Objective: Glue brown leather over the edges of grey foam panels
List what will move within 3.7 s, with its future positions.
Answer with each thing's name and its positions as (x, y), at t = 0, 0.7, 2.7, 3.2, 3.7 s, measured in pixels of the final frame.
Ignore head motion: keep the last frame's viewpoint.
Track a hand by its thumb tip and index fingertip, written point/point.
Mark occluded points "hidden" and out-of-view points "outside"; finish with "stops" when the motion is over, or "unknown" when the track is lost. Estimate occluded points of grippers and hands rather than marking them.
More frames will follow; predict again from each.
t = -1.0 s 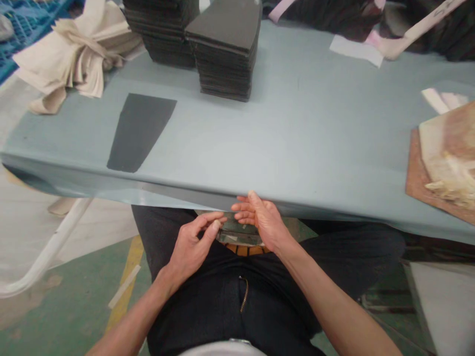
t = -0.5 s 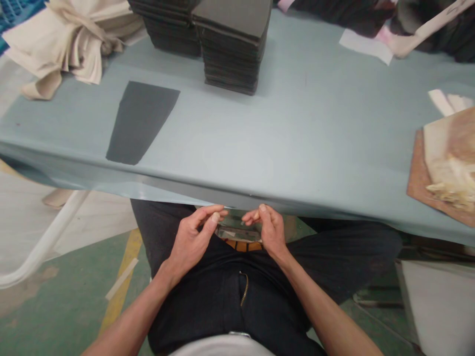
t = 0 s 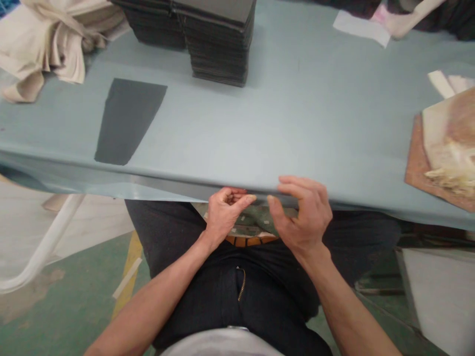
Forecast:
left hand: (254, 193)/(247, 195) (246, 202)/(244, 203) (242, 188)/(280, 225) unknown
right hand: (267, 196)/(273, 189) (274, 179)/(274, 171) (249, 269)/(230, 224) (261, 292)/(264, 224) (351, 213)/(341, 254)

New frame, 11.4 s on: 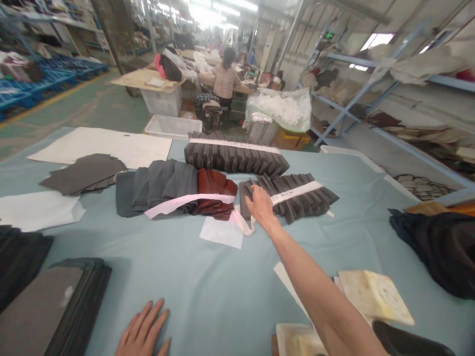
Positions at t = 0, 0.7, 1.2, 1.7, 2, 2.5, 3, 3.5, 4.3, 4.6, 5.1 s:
right hand: (246, 196)/(250, 189) (258, 205)/(266, 201) (256, 207)/(261, 201) unknown

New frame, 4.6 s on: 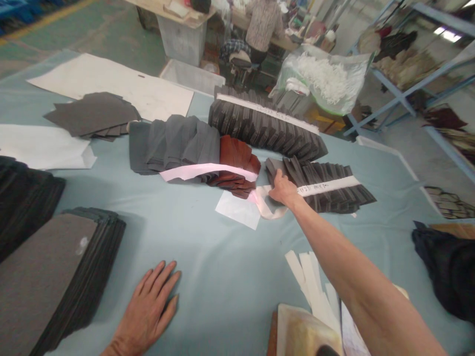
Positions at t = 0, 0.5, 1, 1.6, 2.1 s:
bunch of grey foam panels: (277, 178) (280, 178) (281, 178) (285, 163) (322, 130)
right hand: (273, 191)/(280, 170) (293, 182)/(298, 168) (281, 183)/(292, 174) (284, 170)/(294, 161) (315, 142)/(321, 134)

